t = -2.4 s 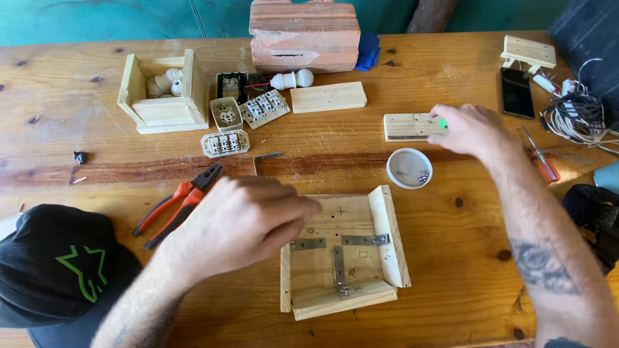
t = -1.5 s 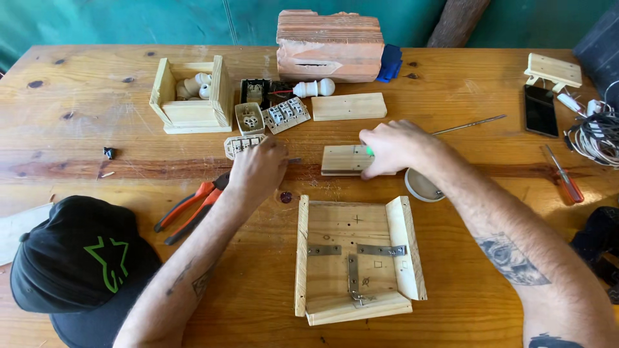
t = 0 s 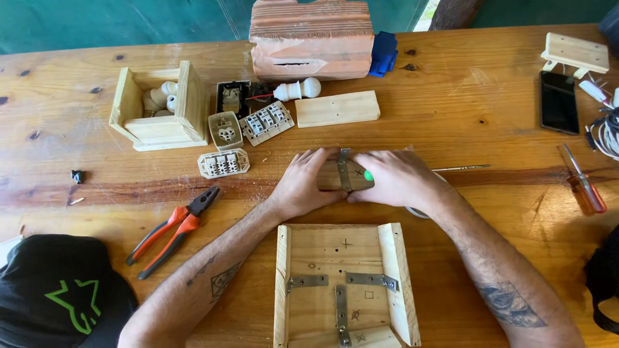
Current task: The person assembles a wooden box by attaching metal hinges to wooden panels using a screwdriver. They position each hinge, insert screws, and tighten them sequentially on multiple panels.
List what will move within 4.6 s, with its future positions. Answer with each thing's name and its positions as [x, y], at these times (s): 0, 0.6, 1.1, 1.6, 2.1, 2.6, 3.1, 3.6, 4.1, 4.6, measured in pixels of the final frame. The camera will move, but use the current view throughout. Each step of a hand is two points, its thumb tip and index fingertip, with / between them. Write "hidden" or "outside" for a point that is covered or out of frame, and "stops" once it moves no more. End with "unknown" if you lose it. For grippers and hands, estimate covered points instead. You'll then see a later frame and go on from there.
green and black screwdriver: [433, 171] [476, 182] [586, 255] [600, 301] [463, 266] [466, 251] [458, 258] [457, 260] [457, 260] [532, 229]
small wooden panel marked X: [345, 176] [386, 179] [512, 236] [458, 281] [361, 276] [355, 267] stops
metal angle bracket: [343, 169] [392, 172] [518, 229] [463, 279] [364, 273] [349, 266] stops
partly assembled wooden box with brackets: [344, 288] [339, 296] [341, 274] [331, 160] [340, 163] stops
left hand: [344, 197]/[340, 151] outside/[375, 347] [346, 335]/[361, 336] [324, 194]/[351, 183] [341, 233]/[357, 221] [355, 297]/[341, 237] [350, 291]/[346, 242] [349, 292]/[345, 244] [349, 293]/[346, 242] [348, 301]/[341, 242]
right hand: [345, 199]/[353, 160] [398, 210]/[405, 157] [523, 276]/[535, 216] [472, 318]/[478, 262] [371, 302]/[375, 250] [377, 294]/[375, 232] [377, 300]/[375, 243] [376, 301]/[375, 245] [376, 300]/[376, 244] [452, 201]/[450, 196]

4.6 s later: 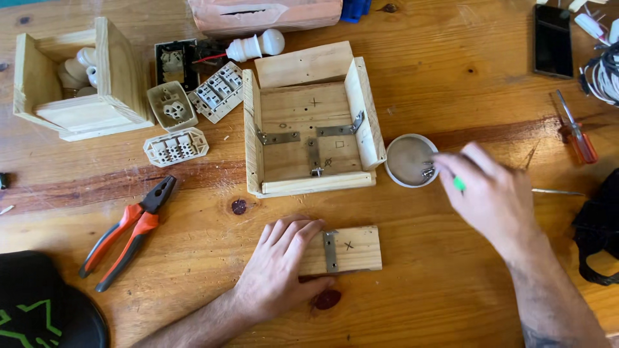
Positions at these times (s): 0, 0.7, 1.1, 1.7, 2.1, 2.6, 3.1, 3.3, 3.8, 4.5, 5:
green and black screwdriver: [522, 189] [435, 156] [424, 246] [410, 237] [412, 239] [488, 306] [398, 313] [391, 295] [385, 276] [367, 252] [353, 278]
small wooden panel marked X: [337, 250] [336, 254] [333, 255] [319, 260] [316, 260] [331, 260] [336, 260] stops
small metal screw: hidden hidden hidden hidden hidden [324, 249] [319, 269] [319, 264] stops
left hand: [332, 281]/[320, 221] [335, 282]/[320, 222] [330, 277]/[319, 230] [329, 275]/[320, 232] [330, 276]/[321, 233] [315, 257]/[313, 248] [324, 268]/[333, 258] stops
right hand: [437, 164]/[435, 159] [420, 153]/[432, 143] [358, 249]/[347, 240] [333, 248]/[329, 241] [327, 254]/[330, 242] [444, 297]/[459, 319] [522, 338]/[452, 332] [502, 300]/[447, 312] [482, 253]/[438, 286] [395, 255]/[389, 221] [397, 288]/[375, 266]

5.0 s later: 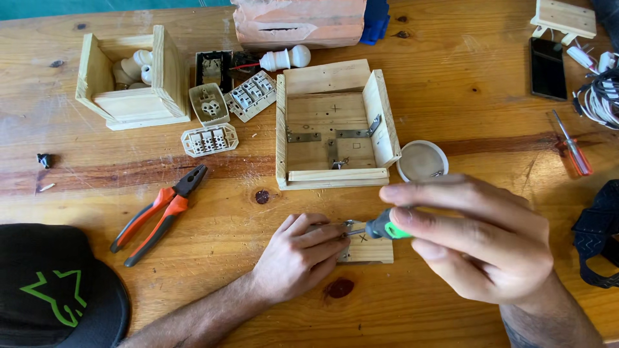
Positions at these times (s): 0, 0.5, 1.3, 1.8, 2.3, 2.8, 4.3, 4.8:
green and black screwdriver: [381, 227] [388, 226] [384, 238] [390, 227] [383, 244] [379, 234] [381, 245] [380, 248]
right hand: [419, 235]/[401, 215] [404, 239]/[419, 214] [405, 253]/[409, 244] [398, 239]/[423, 218] [393, 262]/[404, 246] [395, 233]/[401, 232] [415, 275]/[411, 254] [386, 271]/[404, 252]

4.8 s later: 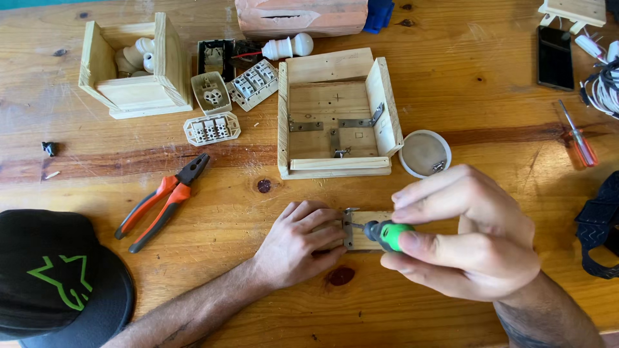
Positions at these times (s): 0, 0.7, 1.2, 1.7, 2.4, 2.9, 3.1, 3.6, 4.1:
green and black screwdriver: [381, 232] [381, 229] [383, 215] [544, 161] [531, 153] [524, 167] [473, 198] [425, 216] [424, 218]
small wooden panel marked X: [354, 232] [355, 232] [355, 232] [354, 232] [354, 231] [353, 232] [353, 231] [343, 236] [340, 235]
metal angle bracket: [348, 228] [348, 228] [348, 229] [348, 228] [348, 228] [347, 229] [346, 227] [345, 211] [345, 212]
right hand: [387, 255]/[405, 236] [373, 250]/[399, 229] [381, 228]/[381, 211] [441, 160]/[445, 156] [439, 154]/[439, 149] [437, 159]/[437, 158] [395, 229]/[395, 229] [363, 241]/[354, 241] [357, 241]/[352, 239]

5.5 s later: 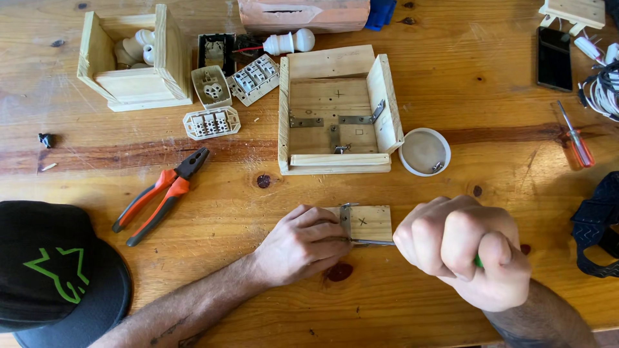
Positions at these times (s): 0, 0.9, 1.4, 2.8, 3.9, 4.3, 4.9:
green and black screwdriver: [411, 246] [393, 203] [390, 217] [387, 213] [379, 242] [382, 240] [383, 233]
right hand: [492, 247]/[460, 272] [409, 199]/[414, 174] [419, 225]/[394, 184] [410, 219]/[419, 200] [384, 263]/[395, 238] [384, 260]/[409, 240] [399, 244]/[405, 230]

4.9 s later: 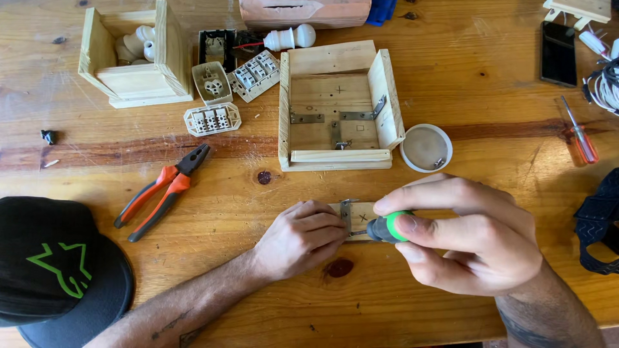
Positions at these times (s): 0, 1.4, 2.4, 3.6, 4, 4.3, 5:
right hand: [399, 240]/[405, 225] [412, 246]/[424, 226] [406, 245]/[406, 225] [400, 243]/[416, 218] [408, 225]/[409, 223] [389, 241]/[401, 211] [379, 244]/[400, 228]

